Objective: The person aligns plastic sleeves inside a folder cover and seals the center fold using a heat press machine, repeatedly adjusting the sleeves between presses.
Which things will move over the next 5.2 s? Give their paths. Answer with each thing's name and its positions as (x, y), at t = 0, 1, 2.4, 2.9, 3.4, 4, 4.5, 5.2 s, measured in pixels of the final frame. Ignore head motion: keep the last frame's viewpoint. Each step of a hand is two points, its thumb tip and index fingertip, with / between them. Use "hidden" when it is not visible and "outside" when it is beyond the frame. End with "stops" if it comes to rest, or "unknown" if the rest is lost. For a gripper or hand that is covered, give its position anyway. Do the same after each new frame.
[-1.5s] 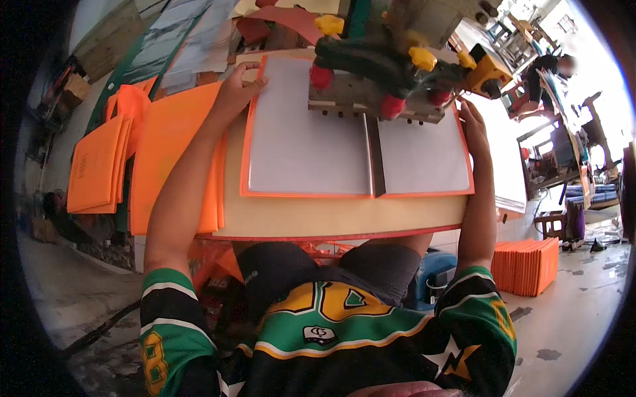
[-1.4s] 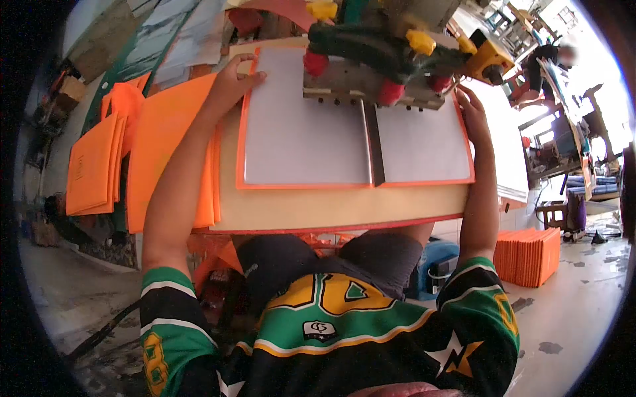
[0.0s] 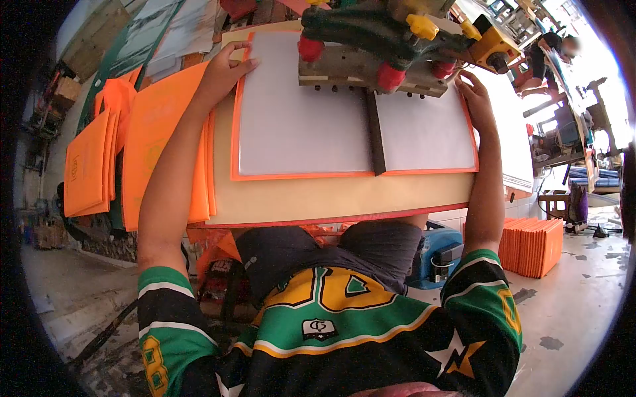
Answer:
open orange folder with clear plastic sleeves: (366, 111) (361, 104) (365, 105) (365, 104) (364, 100) (363, 98) (363, 98) (364, 104)
left hand: (258, 61)/(251, 47) (256, 64)/(256, 52) (256, 64)/(257, 53) (256, 63)/(256, 53) (261, 66)/(261, 51) (262, 68)/(262, 52) (262, 68)/(262, 52) (267, 72)/(263, 54)
right hand: (458, 80)/(456, 71) (455, 81)/(455, 71) (454, 80)/(451, 74) (450, 83)/(449, 75) (449, 85)/(446, 78) stops

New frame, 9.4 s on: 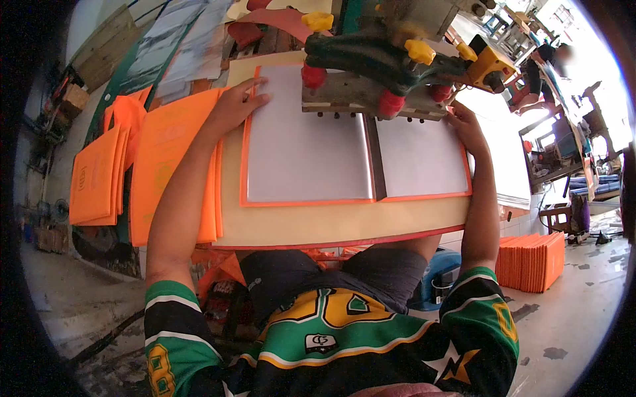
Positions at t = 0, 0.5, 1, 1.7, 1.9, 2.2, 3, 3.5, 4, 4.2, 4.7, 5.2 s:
left hand: (270, 97)/(266, 82) (269, 97)/(265, 82) (267, 95)/(263, 79) (266, 95)/(255, 76) (267, 94)/(252, 76) (265, 96)/(251, 77) (245, 87)/(244, 72) (250, 81)/(247, 73) (251, 80)/(250, 89) stops

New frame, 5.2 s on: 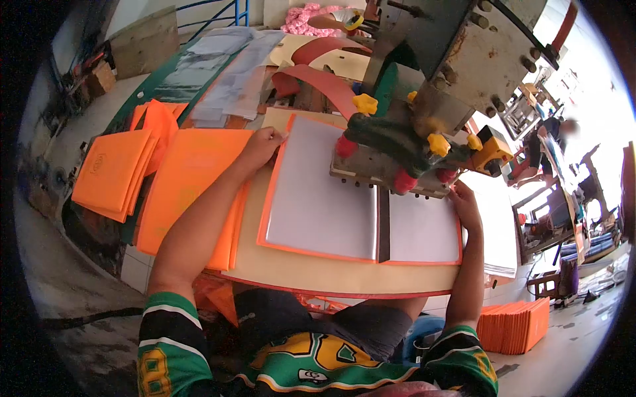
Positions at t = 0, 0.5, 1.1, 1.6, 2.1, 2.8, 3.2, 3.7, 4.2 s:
right hand: (448, 188)/(445, 184) (448, 188)/(444, 182) (448, 189)/(444, 183) (447, 189)/(444, 180) (448, 189)/(444, 185) (448, 189)/(445, 183) (448, 189)/(445, 183) (451, 185)/(449, 179) (466, 178)/(461, 171)

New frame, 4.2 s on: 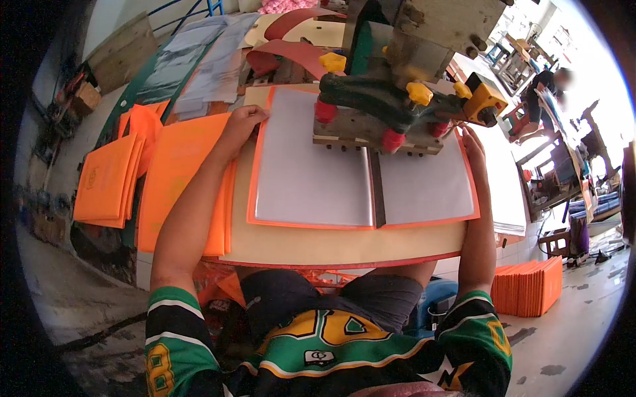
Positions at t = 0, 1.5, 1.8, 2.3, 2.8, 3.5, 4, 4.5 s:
left hand: (269, 111)/(269, 120) (271, 113)/(264, 122) (272, 121)/(260, 128) (272, 114)/(263, 123) (261, 99)/(266, 107) (259, 96)/(265, 107) (268, 104)/(262, 102) (266, 101)/(264, 86)

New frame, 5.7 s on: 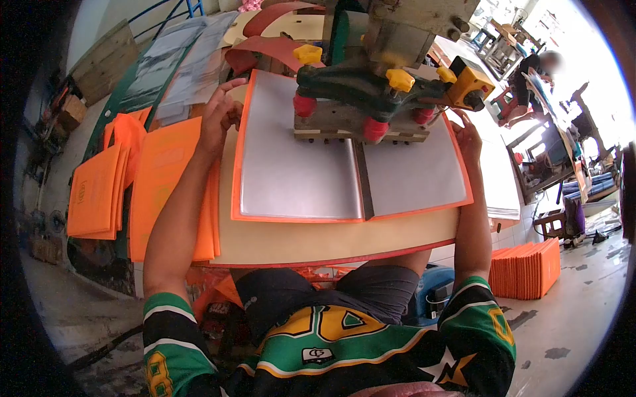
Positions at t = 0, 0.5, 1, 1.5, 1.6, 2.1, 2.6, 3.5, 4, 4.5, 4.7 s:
left hand: (231, 94)/(242, 82) (251, 107)/(252, 104) (257, 116)/(255, 109) (256, 111)/(252, 110) (258, 113)/(252, 111) (257, 121)/(254, 111) (245, 104)/(249, 89) (240, 98)/(247, 90) (246, 100)/(249, 95) (254, 111)/(250, 105) (255, 113)/(248, 103)
right hand: (465, 120)/(452, 106) (447, 121)/(441, 114) (440, 122)/(440, 116) (432, 133)/(437, 120) (432, 132)/(436, 121) (432, 131)/(434, 122) (462, 116)/(451, 108) (462, 114)/(445, 111) (459, 113)/(442, 114) (452, 115)/(441, 116) (452, 115)/(442, 115)

